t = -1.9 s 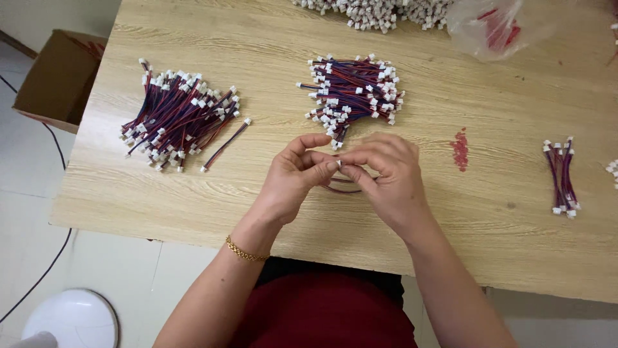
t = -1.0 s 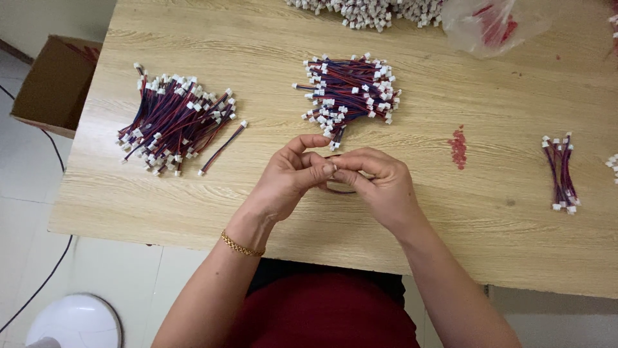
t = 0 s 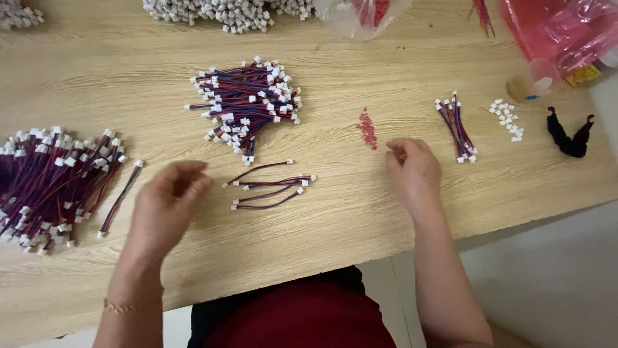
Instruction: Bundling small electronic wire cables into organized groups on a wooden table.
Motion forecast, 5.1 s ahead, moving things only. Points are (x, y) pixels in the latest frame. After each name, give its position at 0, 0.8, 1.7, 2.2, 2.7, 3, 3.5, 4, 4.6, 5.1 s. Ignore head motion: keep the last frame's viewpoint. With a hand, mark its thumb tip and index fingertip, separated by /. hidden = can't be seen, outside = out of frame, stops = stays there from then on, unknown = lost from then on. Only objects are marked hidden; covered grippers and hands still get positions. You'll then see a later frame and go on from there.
red and blue cable with white connectors: hidden hidden (243, 98) (250, 131) (267, 170) (276, 170) (275, 177) (276, 184) (272, 202) (272, 202)
left hand: (211, 184)/(206, 167) (191, 116)/(191, 110) (213, 104)/(215, 98) (224, 147)/(217, 132) (244, 171)/(235, 154) (247, 173)/(238, 155) (244, 180)/(234, 154) (244, 199)/(240, 181) (190, 120)/(186, 105) (190, 112)/(189, 109)
right hand: (389, 155)/(386, 147) (355, 159)/(358, 156) (326, 162)/(325, 153) (245, 170)/(245, 161) (244, 179)/(237, 176) (248, 180)/(248, 172) (254, 184)/(250, 176) (311, 173)/(307, 165) (370, 148)/(379, 145) (368, 145)/(374, 144)

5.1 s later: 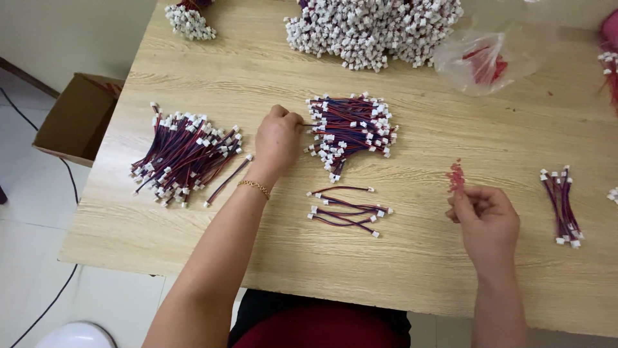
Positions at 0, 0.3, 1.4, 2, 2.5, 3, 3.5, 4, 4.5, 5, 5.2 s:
red and blue cable with white connectors: (326, 126) (320, 107) (350, 191) (351, 199) (352, 207) (349, 204) (349, 204) (349, 204) hidden hidden hidden
red and blue cable with white connectors: hidden hidden hidden hidden hidden hidden hidden (339, 128) (348, 145) (359, 199) (360, 200)
left hand: (300, 125)/(299, 122) (291, 115)/(292, 112) (334, 182)/(334, 171) (335, 190)/(338, 174) (334, 202)/(335, 181) (310, 188)/(307, 179) (314, 127)/(315, 118) (314, 126)/(315, 122) (323, 154)/(323, 148) (338, 192)/(335, 174) (339, 194)/(337, 175)
right hand: (457, 194)/(464, 194) (420, 202)/(424, 189) (343, 194)/(339, 188) (336, 199)/(337, 191) (338, 209)/(333, 198) (392, 194)/(394, 183) (389, 184)/(394, 182) (409, 182)/(408, 178) (373, 202)/(376, 189) (344, 197)/(344, 192) (342, 200)/(341, 194)

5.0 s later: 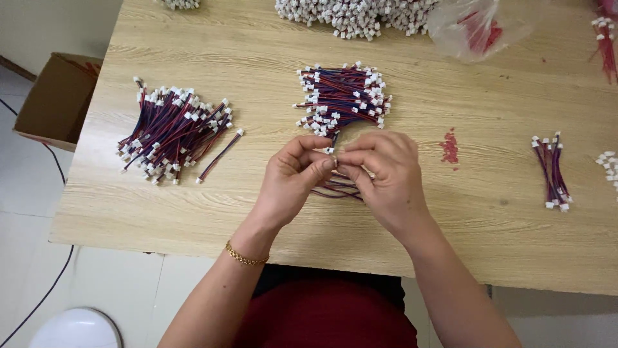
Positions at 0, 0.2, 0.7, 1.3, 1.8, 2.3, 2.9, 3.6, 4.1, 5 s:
red and blue cable with white connectors: (353, 167) (355, 169) (356, 169) (352, 182) (352, 178) (352, 178) (352, 178) hidden hidden hidden
red and blue cable with white connectors: hidden hidden hidden hidden hidden (345, 104) (359, 128) (366, 146) (347, 160) (352, 166)
left hand: (332, 161)/(328, 143) (333, 162)/(331, 144) (338, 162)/(338, 142) (332, 177)/(333, 160) (283, 118)/(286, 106) (327, 107)/(324, 100) (329, 133)/(328, 121) (327, 157)/(329, 148) (329, 156)/(332, 152) (333, 157)/(328, 147)
right hand: (338, 164)/(338, 158) (337, 167)/(335, 161) (337, 166)/(340, 160) (352, 176)/(348, 169) (455, 172)/(457, 167) (467, 162)/(465, 165) (419, 153)/(421, 149) (343, 165)/(344, 151) (348, 161)/(346, 150) (339, 162)/(339, 156)

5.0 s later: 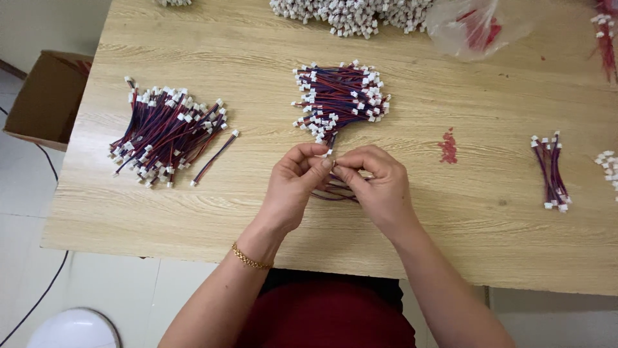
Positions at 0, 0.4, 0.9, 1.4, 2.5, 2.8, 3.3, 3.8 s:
red and blue cable with white connectors: (350, 169) (348, 171) (349, 174) (348, 182) (346, 183) hidden hidden hidden
red and blue cable with white connectors: hidden hidden hidden hidden (336, 111) (338, 111) (328, 112) (355, 138)
left hand: (330, 161)/(325, 150) (328, 163)/(325, 154) (330, 170)/(327, 160) (332, 176)/(332, 165) (307, 114)/(308, 106) (315, 115)/(315, 108) (301, 124)/(300, 116) (315, 154)/(314, 145)
right hand: (336, 167)/(336, 161) (332, 168)/(332, 162) (336, 173)/(334, 166) (342, 181)/(340, 172) (442, 165)/(446, 167) (450, 165)/(451, 165) (446, 173)/(444, 168) (358, 170)/(361, 159)

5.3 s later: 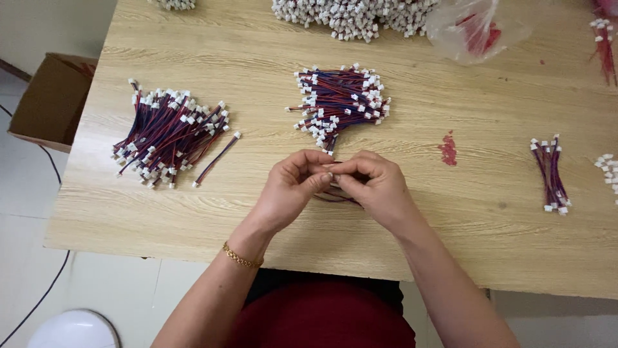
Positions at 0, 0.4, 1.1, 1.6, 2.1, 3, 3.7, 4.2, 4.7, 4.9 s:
red and blue cable with white connectors: (350, 178) (337, 181) (349, 184) hidden hidden hidden hidden hidden hidden hidden
red and blue cable with white connectors: (314, 107) (314, 107) (314, 106) (305, 121) (357, 152) (348, 172) (348, 178) (339, 181) (345, 193) hidden
left hand: (333, 177)/(332, 159) (309, 156)/(308, 144) (286, 115)/(285, 110) (283, 134)/(280, 125) (316, 161)/(318, 152) (324, 171)/(321, 160) (323, 171)/(319, 155) (323, 179)/(326, 165) (309, 121)/(311, 115) (308, 120)/(309, 112)
right hand: (336, 179)/(331, 171) (339, 177)/(326, 169) (464, 178)/(459, 173) (445, 186)/(445, 180) (409, 174)/(412, 165) (327, 174)/(328, 168) (331, 177)/(329, 168) (330, 181)/(323, 173) (372, 182)/(367, 176) (456, 175)/(453, 166)

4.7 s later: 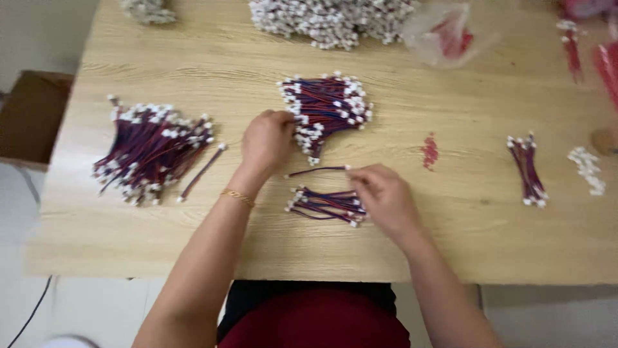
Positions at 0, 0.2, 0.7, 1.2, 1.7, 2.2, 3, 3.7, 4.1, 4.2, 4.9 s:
red and blue cable with white connectors: hidden hidden (314, 121) (310, 110) (318, 140) (327, 165) (336, 176) (334, 178) (335, 180) (336, 182) (328, 198)
left hand: (291, 127)/(293, 121) (291, 126)/(291, 118) (292, 124)/(289, 120) (284, 118)/(282, 108) (287, 143)/(289, 135) (306, 162)/(301, 148) (318, 175)/(315, 156) (312, 171)/(307, 153) (318, 179)/(316, 161) (317, 181)/(315, 162) (314, 195)/(315, 179)
right hand: (356, 184)/(351, 178) (437, 172)/(433, 164) (430, 172)/(434, 168) (432, 173)/(434, 163) (362, 167)/(361, 160) (317, 163)/(317, 158) (315, 176)/(319, 170) (318, 174)/(315, 169) (318, 180)/(318, 173) (317, 182)/(318, 176) (318, 195)/(311, 189)

